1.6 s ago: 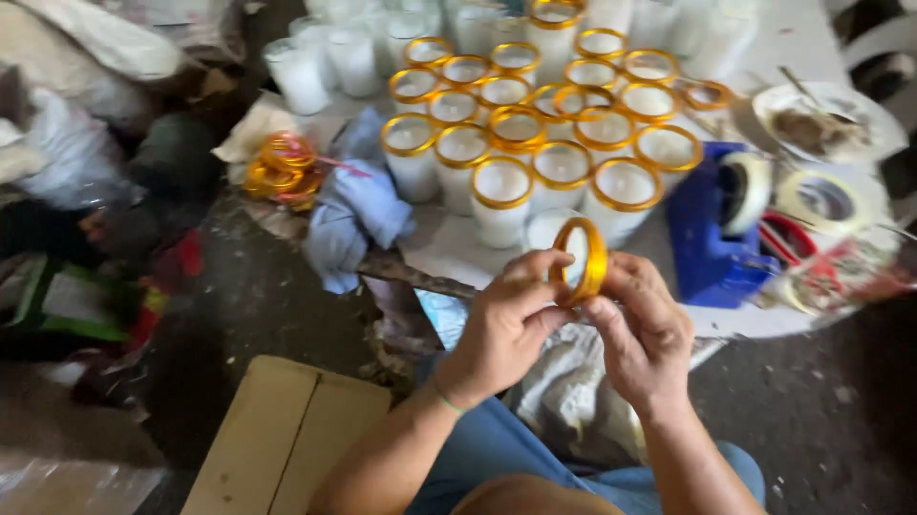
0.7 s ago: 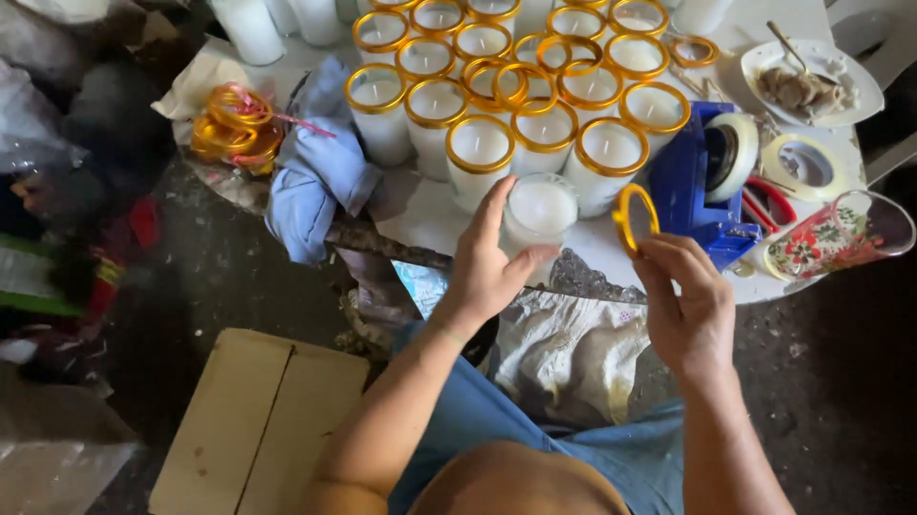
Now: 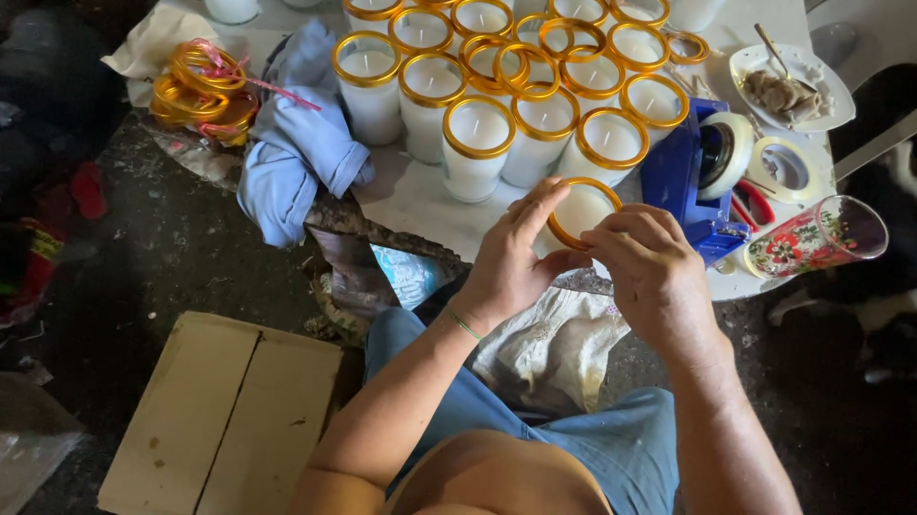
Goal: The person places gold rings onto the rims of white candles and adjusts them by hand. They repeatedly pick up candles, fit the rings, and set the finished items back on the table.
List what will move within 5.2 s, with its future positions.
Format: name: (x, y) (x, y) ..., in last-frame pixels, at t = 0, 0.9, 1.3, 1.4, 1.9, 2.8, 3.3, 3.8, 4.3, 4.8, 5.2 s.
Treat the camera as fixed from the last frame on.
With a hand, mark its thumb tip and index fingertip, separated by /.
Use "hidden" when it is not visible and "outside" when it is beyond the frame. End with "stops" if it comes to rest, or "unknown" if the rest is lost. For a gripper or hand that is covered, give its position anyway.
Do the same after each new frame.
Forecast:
white candle in glass: (576, 226) (572, 224) (572, 224) (572, 224) (572, 224) (572, 224) (594, 223) (596, 219) (595, 236) (568, 236) (566, 231)
gold ring: (585, 213) (584, 208) (584, 208) (584, 208) (584, 208) (584, 208) (598, 210) (601, 209) (603, 229) (573, 226) (572, 224)
left hand: (589, 258)/(569, 181) (715, 328)/(713, 295) (727, 298)/(735, 311) (720, 295)/(723, 306) (690, 318)/(668, 283) (536, 194)/(546, 191) (633, 245)/(609, 160) (633, 242)/(609, 161) (613, 281)/(628, 186) (603, 271)/(554, 174) (578, 283)/(580, 176)
right hand: (593, 244)/(588, 237) (784, 233)/(837, 214) (780, 433)/(768, 414) (763, 335)/(768, 318) (725, 266)/(723, 239) (681, 332)/(691, 309) (672, 331)/(678, 312) (663, 335)/(676, 311) (669, 239)/(658, 219) (597, 304)/(606, 268) (621, 239)/(619, 222)

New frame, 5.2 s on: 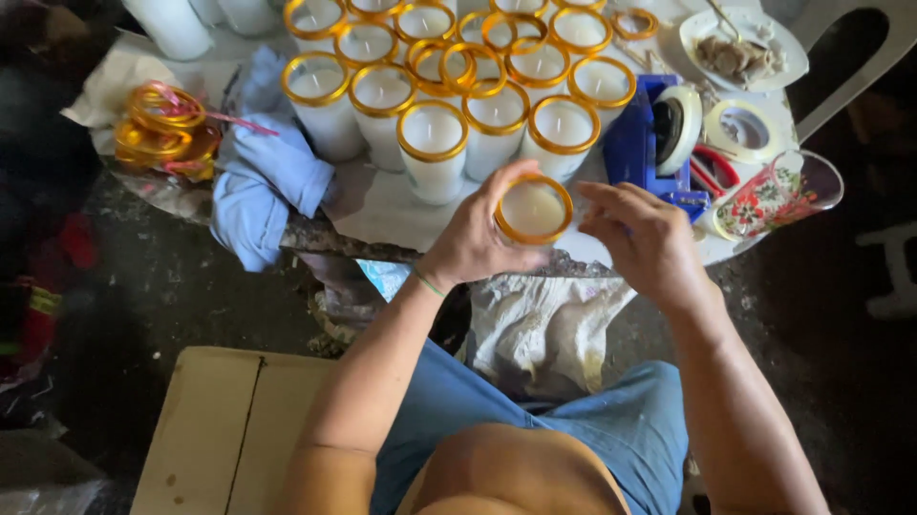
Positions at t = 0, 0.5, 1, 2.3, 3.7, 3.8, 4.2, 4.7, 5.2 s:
white candle in glass: (530, 216) (519, 219) (516, 217) (533, 205) (498, 234) (501, 239) (498, 234) (497, 231) (488, 239)
gold ring: (533, 209) (520, 208) (518, 208) (539, 193) (469, 241) (476, 251) (471, 249) (465, 250) (452, 255)
gold ring: (471, 69) (471, 69) (471, 69) (471, 69) (612, 224) (584, 216) (548, 217) (601, 194) (570, 220)
left hand: (545, 265)/(532, 161) (548, 251)/(494, 165) (543, 252)/(502, 162) (544, 237)/(513, 158) (498, 271)/(453, 185) (508, 275)/(458, 195) (505, 275)/(455, 207) (499, 279)/(447, 212) (506, 274)/(434, 221)
right hand: (578, 217)/(573, 201) (569, 261)/(575, 246) (561, 204)/(579, 193) (651, 236)/(655, 223) (589, 255)/(588, 241) (564, 259)/(549, 247) (558, 265)/(527, 251) (569, 242)/(546, 232) (563, 259)/(542, 257)

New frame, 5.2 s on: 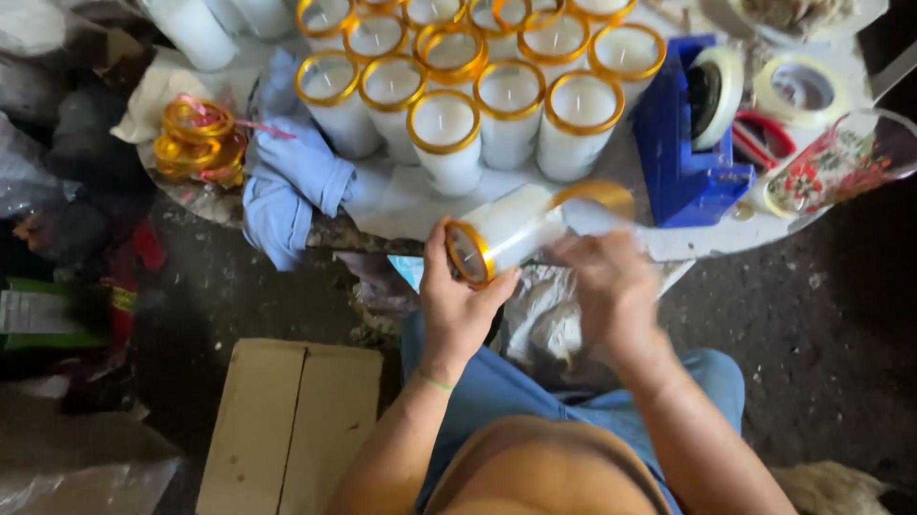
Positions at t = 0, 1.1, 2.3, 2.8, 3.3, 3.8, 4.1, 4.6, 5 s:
white candle in glass: (504, 235) (394, 286) (538, 240) (543, 210) (571, 193) (561, 184) stops
gold ring: (467, 253) (387, 295) (511, 269) (545, 204) (578, 180) (566, 165) stops
gold ring: (590, 212) hidden (591, 212) (589, 57) (579, 57) stops
left hand: (523, 270)/(449, 219) (403, 291)/(404, 265) (541, 287)/(494, 227) (570, 248)/(523, 152) (591, 235)/(544, 127) (596, 244)/(561, 177) (750, 253)/(754, 253) (733, 259)/(740, 270) (695, 273)/(687, 254)
right hand: (583, 253)/(560, 252) (435, 316)/(420, 298) (583, 255)/(568, 256) (582, 102)/(588, 94) (755, 155)/(766, 123) (756, 171)/(847, 93) (887, 470)/outside (743, 205)/(767, 175) (738, 212)/(731, 178)

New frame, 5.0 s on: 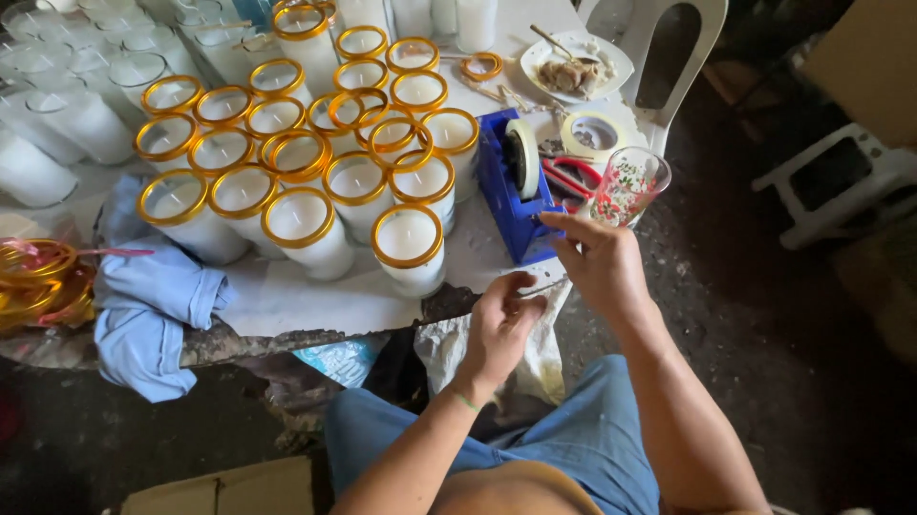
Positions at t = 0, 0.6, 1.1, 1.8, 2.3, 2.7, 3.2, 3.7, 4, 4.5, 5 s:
gold ring: (407, 236) (407, 236) (407, 236) (407, 236) (406, 235) (405, 236) (405, 237) (417, 247) (417, 258) (405, 258) (406, 250)
left hand: (540, 299)/(534, 284) (501, 311)/(483, 278) (402, 288)/(401, 283) (361, 244)/(362, 234) (423, 268)/(390, 241) (417, 275)/(397, 253) (418, 274)/(393, 248) (444, 280)/(385, 233) (442, 309)/(401, 237) (445, 285)/(362, 229) (436, 290)/(368, 216)
right hand: (557, 242)/(541, 217) (501, 303)/(482, 258) (479, 300)/(461, 263) (539, 311)/(539, 294) (526, 349)/(529, 335) (530, 346)/(533, 334) (530, 346)/(535, 335) (537, 317)/(556, 278) (471, 235)/(452, 221) (472, 321)/(465, 304) (440, 253)/(422, 242)

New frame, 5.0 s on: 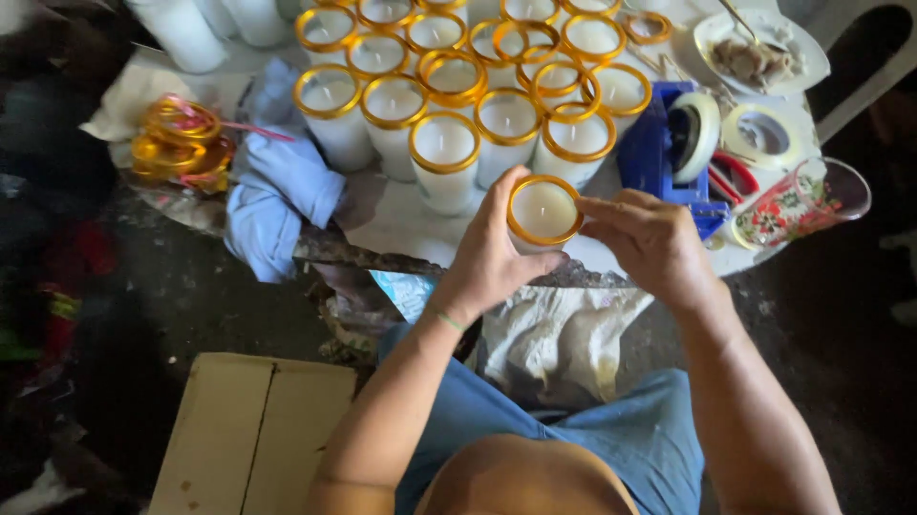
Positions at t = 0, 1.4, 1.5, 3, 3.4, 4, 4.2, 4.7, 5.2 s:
white candle in glass: (542, 219) (534, 231) (535, 231) (356, 178) stops
gold ring: (545, 210) (538, 219) (539, 220) (349, 158) stops
gold ring: (565, 90) (565, 90) (565, 90) (565, 90) (565, 90) (565, 90) (565, 90) (565, 90) (617, 89)
white candle in glass: (258, 17) (258, 17) (258, 17) (258, 17) (258, 17) outside (244, 5) (223, 86) (528, 233)
left hand: (565, 259)/(516, 165) (554, 284)/(513, 190) (552, 280)/(513, 193) unknown
right hand: (583, 222)/(570, 206) (584, 202)/(579, 186) (575, 194)/(564, 185) (566, 236)/(566, 230) (564, 244)/(565, 234) (546, 239)/(550, 231) (544, 237)/(546, 228) (559, 196)/(558, 193) (605, 129)/(603, 118)

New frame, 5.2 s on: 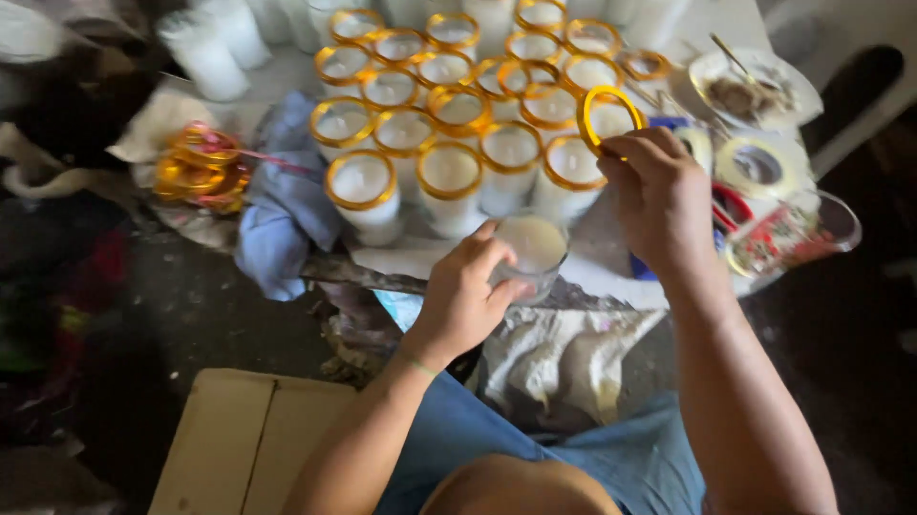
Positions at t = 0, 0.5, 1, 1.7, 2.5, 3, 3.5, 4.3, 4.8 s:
gold ring: (612, 122) (590, 239) (589, 241) (584, 237) (597, 240) stops
white candle in glass: (527, 255) (580, 256) (582, 255) (578, 251) (589, 254) stops
left hand: (537, 288)/(511, 265) (596, 287)/(565, 195) (587, 280)/(576, 211) (587, 275)/(579, 201) (633, 261)/(644, 263) (545, 249)/(542, 251) (673, 355)/(667, 308) (545, 257)/(552, 257) (552, 241)/(554, 226)
right hand: (601, 158)/(599, 148) (603, 267)/(598, 259) (600, 270)/(600, 252) (597, 269)/(626, 224) (715, 432)/(730, 424) (529, 203)/(527, 171) (704, 330)/(727, 277) (704, 348)/(714, 330) (699, 329)/(702, 320)

